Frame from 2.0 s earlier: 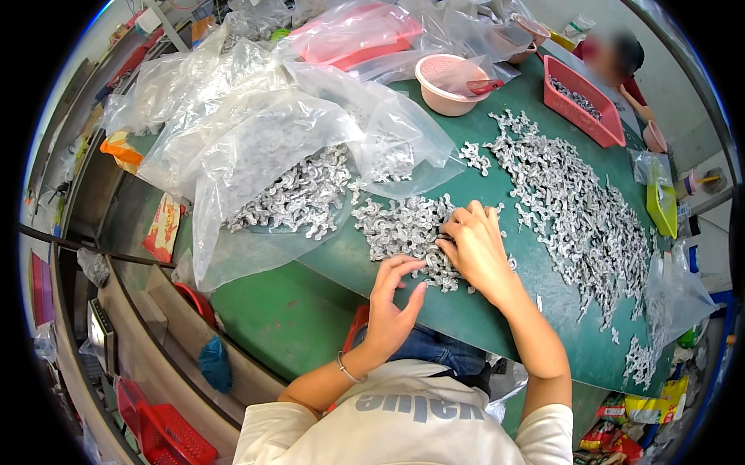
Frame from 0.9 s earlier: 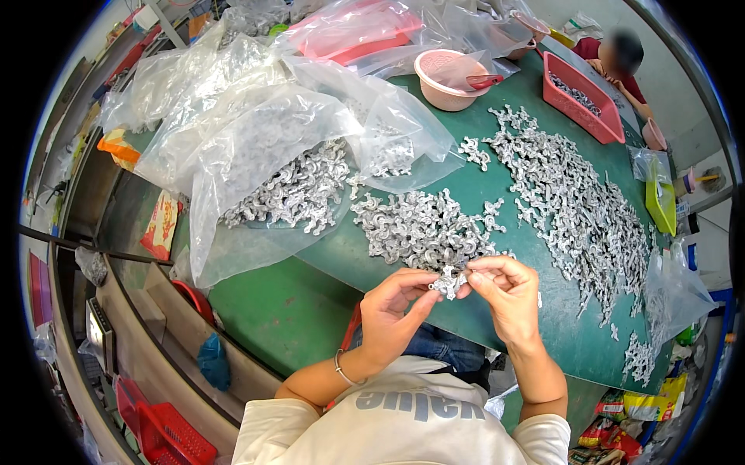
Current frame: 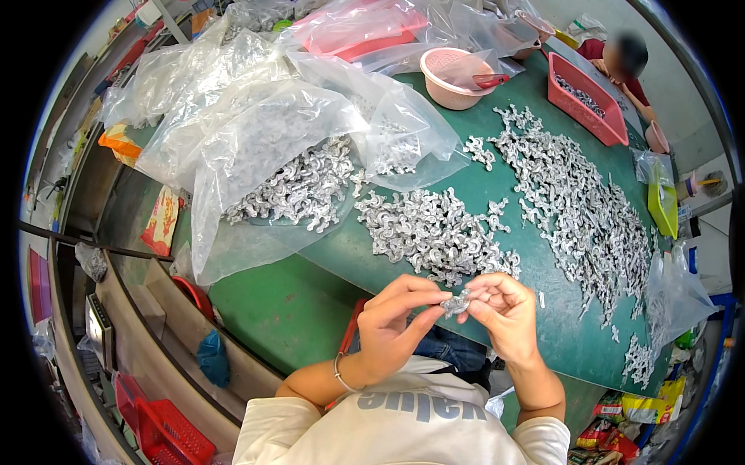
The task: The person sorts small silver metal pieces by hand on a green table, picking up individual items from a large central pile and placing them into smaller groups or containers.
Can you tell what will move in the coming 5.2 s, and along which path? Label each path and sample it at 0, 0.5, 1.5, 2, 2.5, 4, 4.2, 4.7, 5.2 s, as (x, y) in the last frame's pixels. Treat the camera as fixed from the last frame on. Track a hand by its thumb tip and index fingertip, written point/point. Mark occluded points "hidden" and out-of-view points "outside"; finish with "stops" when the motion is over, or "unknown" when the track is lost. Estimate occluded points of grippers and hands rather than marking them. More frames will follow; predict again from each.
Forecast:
large clear plastic bag of metal pieces: (277, 170) (277, 170) (277, 170) (277, 170) (277, 170) (277, 170) (277, 170) (279, 169) (236, 144)
small heap of silver metal pieces: (430, 234) (430, 234) (430, 234) (430, 234) (447, 239) (445, 239) (436, 246) stops
left hand: (439, 314)/(446, 293) (440, 315)/(449, 297) (441, 315)/(450, 291) (413, 273)/(409, 246) (389, 227)/(370, 200) (329, 245)/(300, 244) (267, 227)/(262, 233) (262, 221)/(286, 231) (228, 204)/(242, 219)
right hand: (469, 304)/(468, 289) (470, 321)/(478, 307) (472, 323)/(480, 320) (461, 288)/(460, 276) outside (467, 276)/(497, 233) (429, 262)/(437, 219) (362, 146)/(389, 115) (335, 79)/(348, 103)

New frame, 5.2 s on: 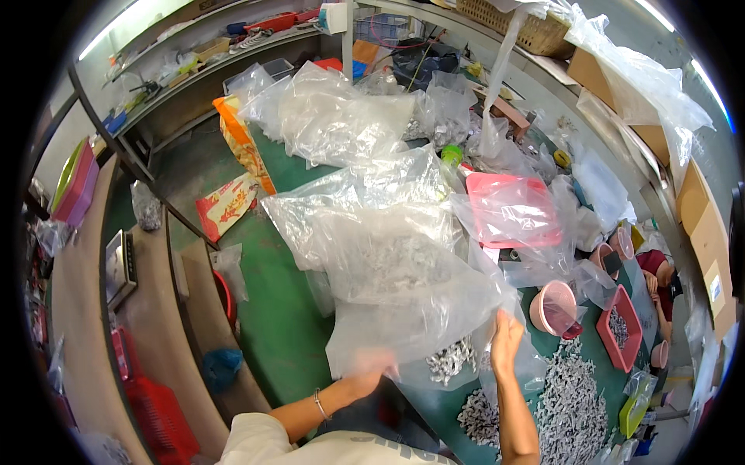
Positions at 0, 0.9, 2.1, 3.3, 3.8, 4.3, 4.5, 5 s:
large clear plastic bag of metal pieces: (413, 316) (413, 230) (432, 249) stops
small heap of silver metal pieces: (482, 418) (482, 418) (482, 418) (499, 414) stops
left hand: (387, 358)/(392, 370) (375, 313)/(366, 341) (365, 178)/(367, 149) (471, 429)/(491, 398) (473, 421)/(487, 393) (481, 423)/(490, 398) stops
right hand: (500, 311)/(496, 331) (523, 245)/(520, 268) (439, 351)/(450, 340) (498, 428)/(512, 427) (505, 433)/(512, 434) (510, 434)/(511, 433) (513, 437)/(514, 433) (513, 441)/(506, 431)

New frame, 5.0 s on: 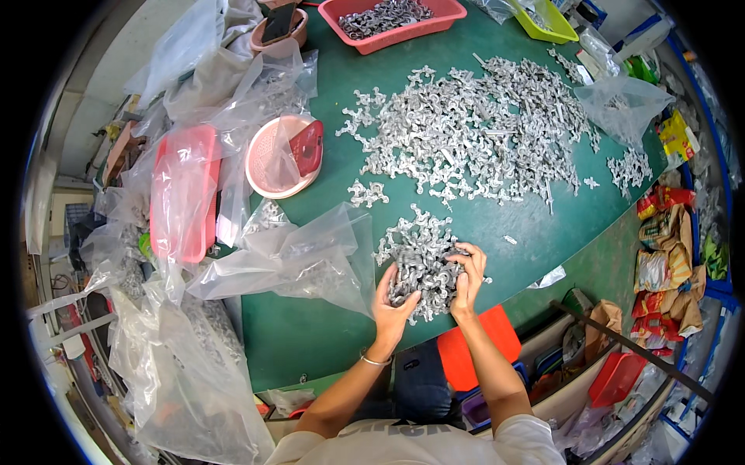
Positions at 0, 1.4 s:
small heap of silver metal pieces: (421, 267) (440, 264)

